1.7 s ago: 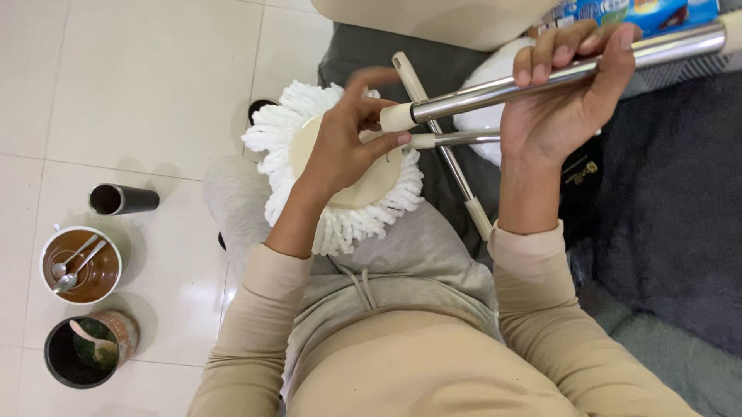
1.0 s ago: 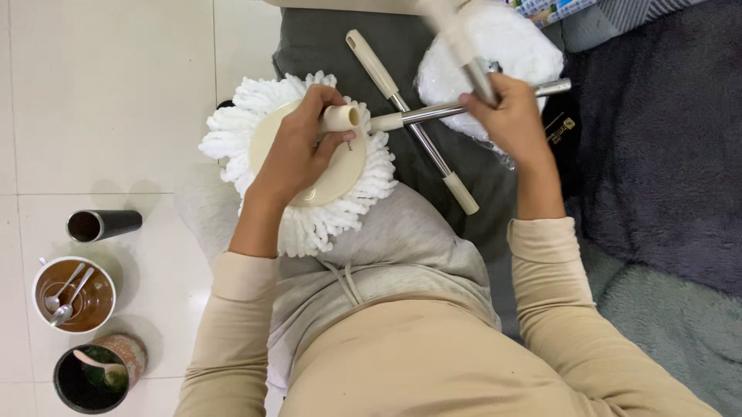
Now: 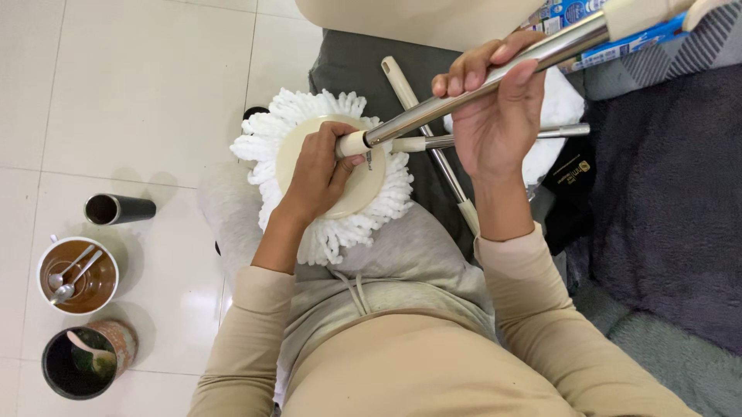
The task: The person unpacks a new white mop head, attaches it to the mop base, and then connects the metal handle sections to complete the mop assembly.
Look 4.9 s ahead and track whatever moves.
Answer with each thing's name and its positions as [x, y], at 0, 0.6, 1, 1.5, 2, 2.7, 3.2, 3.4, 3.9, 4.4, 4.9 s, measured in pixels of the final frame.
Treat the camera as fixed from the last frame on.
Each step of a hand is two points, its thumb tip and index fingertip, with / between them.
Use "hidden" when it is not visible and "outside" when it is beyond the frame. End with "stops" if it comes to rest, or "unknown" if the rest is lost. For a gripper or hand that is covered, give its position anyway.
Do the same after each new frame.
white mop head on round cream base: [327, 171] [323, 172] [321, 174] [322, 178] [330, 173] [341, 169] [345, 174] [344, 175] [344, 172] [347, 169] [340, 172]
steel handle section with cream locking lever: [556, 49] [518, 52] [513, 44] [545, 15] outside [527, 28] [553, 49] [556, 83] [528, 83] stops
steel handle section with plain cream sleeve: [446, 141] [446, 141] [446, 141] [446, 141] [446, 141] [446, 141] [446, 141] [446, 141] [446, 141] [551, 128] [595, 78]
small cream plastic collar: [352, 144] [350, 141] [352, 144] [370, 138] [373, 135] [375, 132] [382, 133] [395, 137] [371, 138] [356, 137] [341, 136]
left hand: [362, 157]/[351, 133] [356, 155]/[344, 130] [365, 155]/[354, 127] [376, 137]/[366, 106] [362, 123]/[362, 126] [285, 99]/[297, 117] [358, 110]/[347, 92] [408, 147]/[414, 111] [387, 140]/[387, 123] [365, 133]/[359, 116] [358, 141]/[347, 118]
right hand: [534, 66]/[499, 67] [466, 84]/[483, 60] [459, 75]/[484, 48] [522, 31]/[523, 17] [514, 35]/[514, 9] [562, 9]/outside [626, 34]/[605, 27] [607, 77]/[596, 68] [540, 118]/[530, 117] [454, 155]/[466, 133] [487, 91]/[492, 82]

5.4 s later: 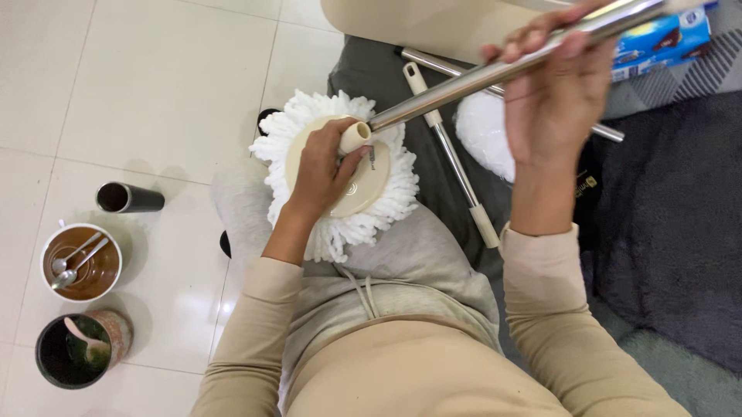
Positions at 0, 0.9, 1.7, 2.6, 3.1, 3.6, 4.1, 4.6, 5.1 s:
white mop head on round cream base: [339, 171] [332, 176] [332, 180] [334, 181] [335, 181] [332, 182] [332, 182] [337, 188] [334, 189]
steel handle section with plain cream sleeve: [556, 46] [526, 43] [532, 53] [535, 55] [549, 56] [509, 29] [517, 50] [520, 79] [541, 75]
small cream plastic collar: [356, 136] [361, 145] [367, 145] [372, 148] [379, 144] [368, 145] [365, 148] [353, 172] [368, 168]
left hand: [366, 150]/[357, 125] [372, 158]/[365, 128] [379, 155]/[371, 128] [382, 162]/[369, 142] [390, 159]/[377, 135] [373, 160]/[371, 139] [373, 164]/[366, 142] [359, 191]/[358, 158] [382, 176]/[362, 157]
right hand: [580, 36]/[564, 25] [578, 21]/[555, 15] [565, 33]/[592, 9] [545, 21]/[511, 70] [570, 21]/[534, 55] [513, 38]/[504, 25] [498, 61]/[501, 48] [551, 66]/[540, 62] [581, 61]/[564, 66]

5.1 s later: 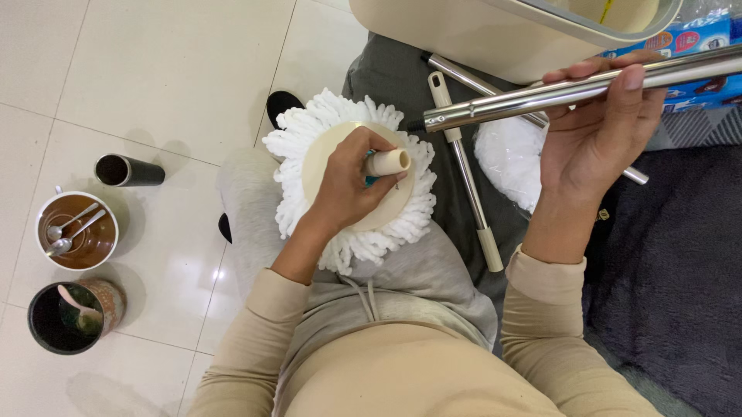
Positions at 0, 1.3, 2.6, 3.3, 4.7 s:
steel handle section with plain cream sleeve: [597, 87] [550, 112] [409, 98] [458, 80] [579, 92]
small cream plastic collar: [391, 162] [330, 198] [393, 147] [423, 126] hidden
left hand: [405, 173]/[387, 151] [338, 223]/[334, 189] [405, 170]/[376, 134] [399, 172]/[389, 132] [397, 163]/[391, 136]
right hand: [633, 76]/[613, 79] [556, 105]/[544, 99] [393, 149]/[398, 137] [426, 137]/[429, 116] [568, 67]/[514, 107]

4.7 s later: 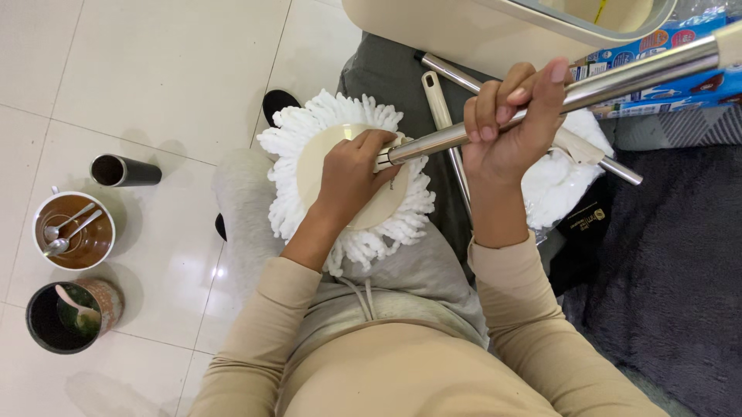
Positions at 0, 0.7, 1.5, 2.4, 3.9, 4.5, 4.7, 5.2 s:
steel handle section with plain cream sleeve: [580, 95] [583, 81] [586, 101] [581, 111] [383, 90] [609, 54] [604, 51] [602, 41]
left hand: [399, 165]/[392, 138] [398, 155]/[388, 129] [394, 153]/[381, 128] [398, 157]/[387, 131] [396, 157]/[378, 129] [397, 158]/[381, 138] [395, 157]/[381, 137] [398, 155]/[387, 126]
right hand: [569, 71]/[515, 110] [547, 63]/[511, 86] [522, 80]/[498, 100] [561, 82]/[536, 106] [388, 145]/[390, 129] [619, 31]/[572, 55] [606, 30]/[565, 54] [588, 25]/[552, 50]

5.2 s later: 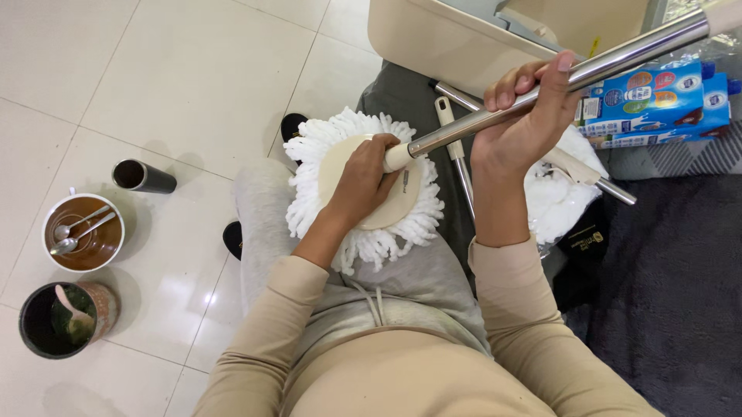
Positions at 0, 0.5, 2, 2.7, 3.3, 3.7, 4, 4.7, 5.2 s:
white mop head on round cream base: [366, 188] [366, 189] [369, 190] [415, 165] [468, 152] [462, 152] [470, 152] stops
steel handle section with plain cream sleeve: [586, 74] [580, 80] [568, 12] [694, 91] [697, 92] [641, 98] [520, 119] [514, 126] [514, 132]
small cream plastic collar: [398, 156] [406, 154] [385, 153] [463, 133] [492, 155] [486, 153] [499, 156] [504, 158] [502, 149]
left hand: [404, 169]/[397, 142] [417, 166]/[397, 138] [402, 157]/[393, 143] [474, 150]/[469, 124] [489, 168]/[490, 145] [479, 166]/[486, 140] [483, 167]/[490, 139] [501, 174]/[518, 148] [496, 160]/[506, 140]
right hand: [574, 61]/[544, 80] [581, 58]/[549, 82] [516, 9]/[497, 43] [724, 53]/[670, 86] [657, 93]/[638, 105] [602, 104]/[598, 117] [511, 137]/[519, 139] [505, 137]/[514, 121] [503, 141]/[511, 130]

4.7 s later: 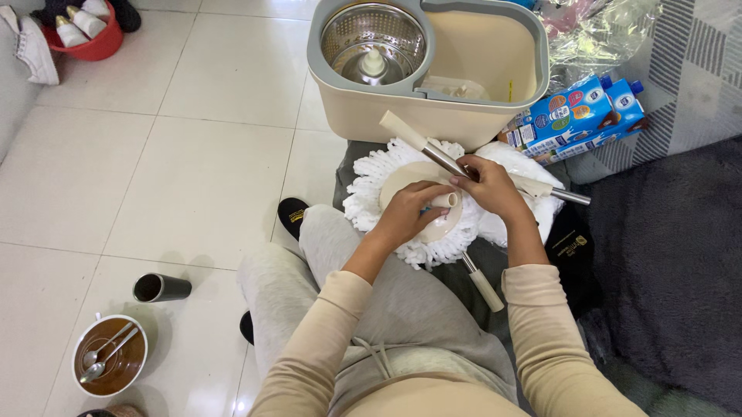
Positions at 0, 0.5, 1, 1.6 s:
small cream plastic collar: [445, 200] [443, 193] [429, 186] [408, 185]
left hand: [447, 213]/[454, 189] [440, 203]/[443, 185] [428, 197]/[431, 176] [409, 192]/[410, 177]
right hand: [452, 181]/[458, 166] [455, 184]/[459, 173] [452, 183]/[458, 172] [434, 187]/[452, 181]

